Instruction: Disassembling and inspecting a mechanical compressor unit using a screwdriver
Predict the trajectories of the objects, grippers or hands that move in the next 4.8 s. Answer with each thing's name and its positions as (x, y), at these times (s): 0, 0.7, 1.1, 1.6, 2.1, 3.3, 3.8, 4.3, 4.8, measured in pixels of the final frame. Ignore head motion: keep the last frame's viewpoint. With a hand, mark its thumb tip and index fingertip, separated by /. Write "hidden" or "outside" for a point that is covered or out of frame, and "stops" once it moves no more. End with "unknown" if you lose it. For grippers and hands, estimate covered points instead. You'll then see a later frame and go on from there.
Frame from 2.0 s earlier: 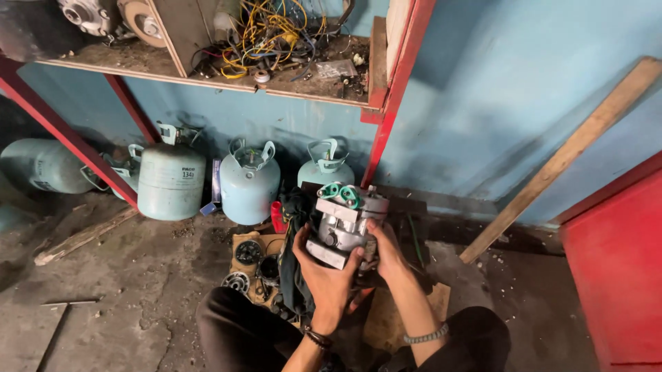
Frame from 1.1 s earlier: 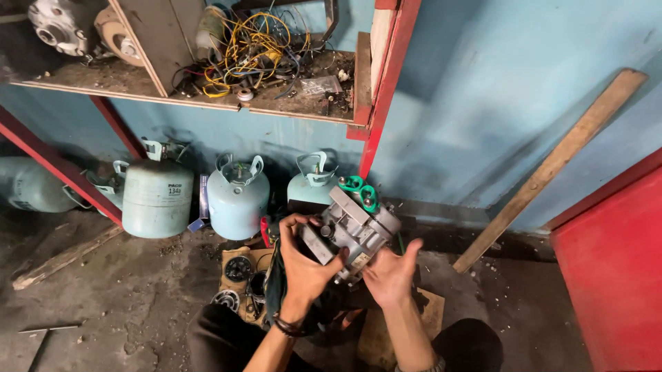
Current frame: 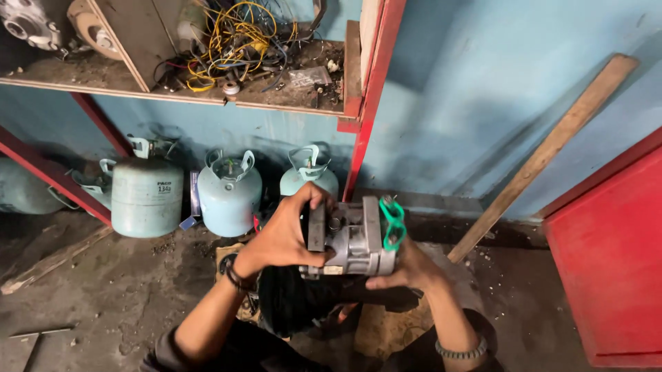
silver compressor with green port caps: (350, 238) (357, 226) (356, 228) (362, 224) (355, 222) (349, 229) (349, 226) (349, 215) (349, 215)
left hand: (332, 256)/(312, 208) (331, 215)/(359, 185) (329, 219)/(368, 182) (350, 204)/(363, 179) (350, 196)/(366, 181) (349, 200)/(364, 184) (351, 256)/(349, 222) (352, 243)/(351, 232) (347, 235)/(352, 230)
right hand: (369, 289)/(379, 211) (343, 263)/(395, 219) (338, 271)/(392, 230) (359, 269)/(384, 225) (349, 261)/(386, 239) (346, 272)/(382, 244) (372, 273)/(381, 245) (429, 264)/(433, 253) (450, 249)/(449, 243)

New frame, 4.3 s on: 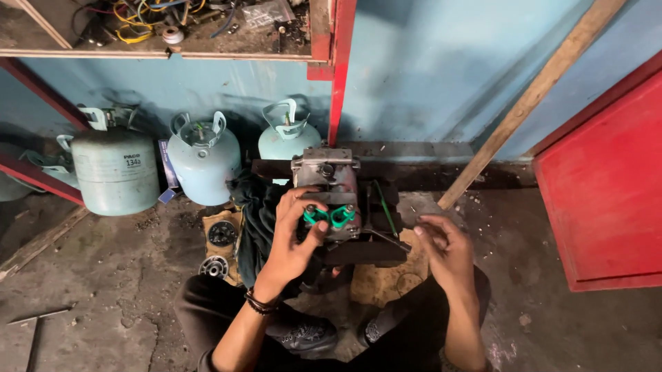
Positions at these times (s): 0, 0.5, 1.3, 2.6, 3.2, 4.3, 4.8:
green L-shaped hex key: (386, 208) (386, 208) (387, 200) (370, 200) (366, 197) (349, 250) (361, 220)
left hand: (330, 225)/(328, 211) (323, 215)/(329, 208) (316, 217)/(326, 212) (350, 233)/(344, 211) (345, 224)/(340, 210) (339, 218)/(340, 206) (347, 214)/(347, 209)
right hand: (417, 232)/(420, 220) (438, 214)/(437, 207) (384, 205)/(393, 198) (378, 198)/(368, 200) (371, 198)/(363, 195) (358, 311)/(336, 278) (262, 196)/(278, 193)

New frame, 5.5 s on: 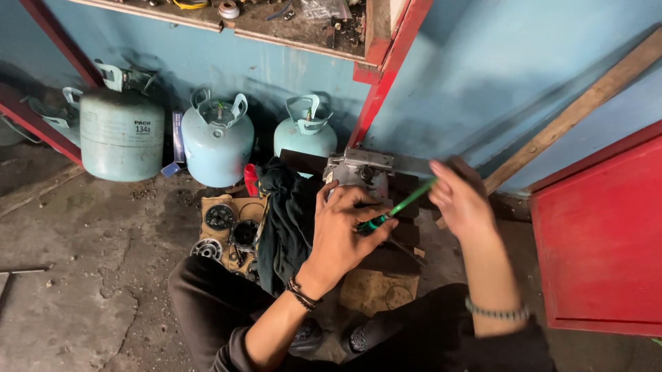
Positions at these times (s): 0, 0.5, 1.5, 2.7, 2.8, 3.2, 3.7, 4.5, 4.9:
green L-shaped hex key: (416, 194) (417, 257) (380, 178) (393, 257) (381, 253) (376, 218) (372, 184) (398, 182) (400, 180)
left hand: (393, 224)/(392, 211) (392, 227)/(390, 210) (394, 229)/(392, 214) (391, 228)/(389, 210) (388, 229)/(389, 210) (381, 224)/(374, 224) (395, 231)/(392, 218) (395, 229)/(393, 215) (400, 234)/(393, 201)
right hand: (431, 162)/(447, 175) (411, 298)/(419, 290) (342, 143)/(354, 146) (371, 296)/(382, 294) (355, 293)/(362, 285) (314, 235)/(324, 230) (324, 155)/(332, 152) (383, 144)/(388, 142) (387, 142)/(388, 133)

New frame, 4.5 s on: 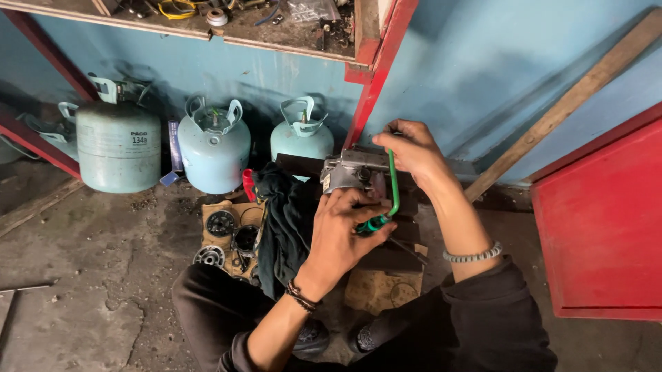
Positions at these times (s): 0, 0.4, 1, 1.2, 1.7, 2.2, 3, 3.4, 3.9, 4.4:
green L-shaped hex key: (394, 178) (396, 176) (417, 188) (420, 191) (411, 201) (371, 197) (364, 195) (357, 196) (374, 214) (346, 250)
left hand: (391, 227)/(389, 213) (397, 232)/(388, 198) (390, 230)/(390, 213) (390, 230)/(390, 214) (389, 240)/(373, 205) (358, 224)/(355, 207) (348, 214)/(356, 206) stops
right hand: (377, 140)/(381, 138) (381, 138)/(381, 129) (428, 157)/(440, 157) (435, 163)/(448, 172) (413, 199)/(416, 194) (373, 195)/(379, 192) (365, 192)/(371, 193) (360, 192)/(358, 194) (372, 235)/(374, 207) (332, 294)/(338, 270)

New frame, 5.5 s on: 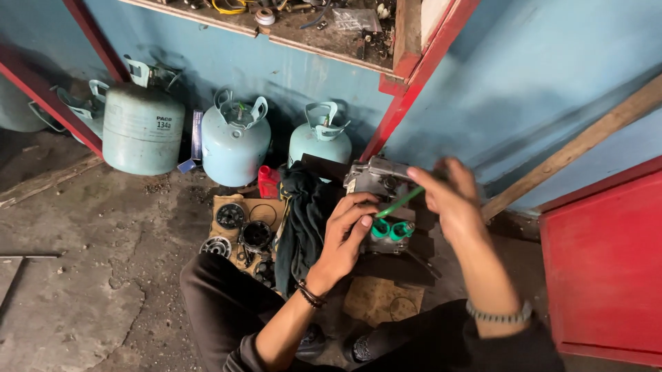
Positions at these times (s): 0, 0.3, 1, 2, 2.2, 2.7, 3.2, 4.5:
green L-shaped hex key: (403, 199) (412, 219) (358, 252) (403, 199) (416, 215) (396, 265) (375, 224) (416, 240)
left hand: (369, 216)/(382, 215) (375, 219)/(381, 215) (383, 230)/(382, 218) (378, 222)/(385, 220) (378, 222)/(386, 220) (381, 225)/(385, 219) stops
right hand: (410, 169)/(428, 166) (434, 227)/(440, 223) (334, 290)/(334, 285) (421, 162)/(428, 172) (443, 198)/(451, 228) (393, 317)/(389, 314) (293, 266)/(314, 262) (448, 263)/(460, 271)

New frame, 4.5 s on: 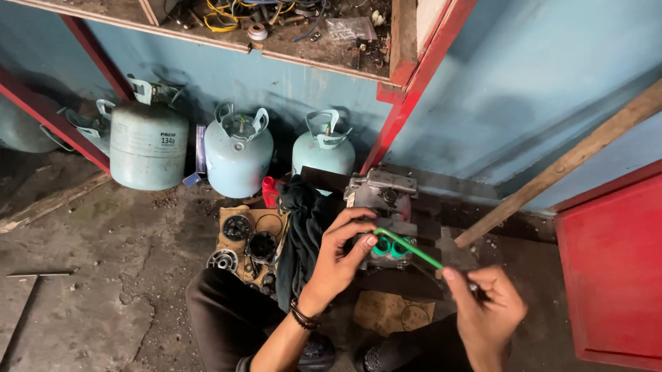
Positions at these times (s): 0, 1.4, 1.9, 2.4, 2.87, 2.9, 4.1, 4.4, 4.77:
green L-shaped hex key: (416, 251) (371, 188) (418, 216) (417, 248) (439, 233) (441, 233) (412, 251) (407, 256) (402, 254)
left hand: (377, 240)/(380, 231) (374, 236)/(381, 228) (383, 251)/(383, 229) (381, 252)/(381, 229) (382, 256)/(382, 224) (382, 255)/(382, 221) (391, 257)/(391, 211) stops
right hand: (450, 275)/(463, 283) (344, 151)/(356, 152) (443, 186)/(458, 216) (449, 268)/(455, 271) (434, 251)/(447, 239) (430, 254)/(448, 240) (402, 254)/(401, 230) (403, 255)/(404, 229) (395, 258)/(401, 233)

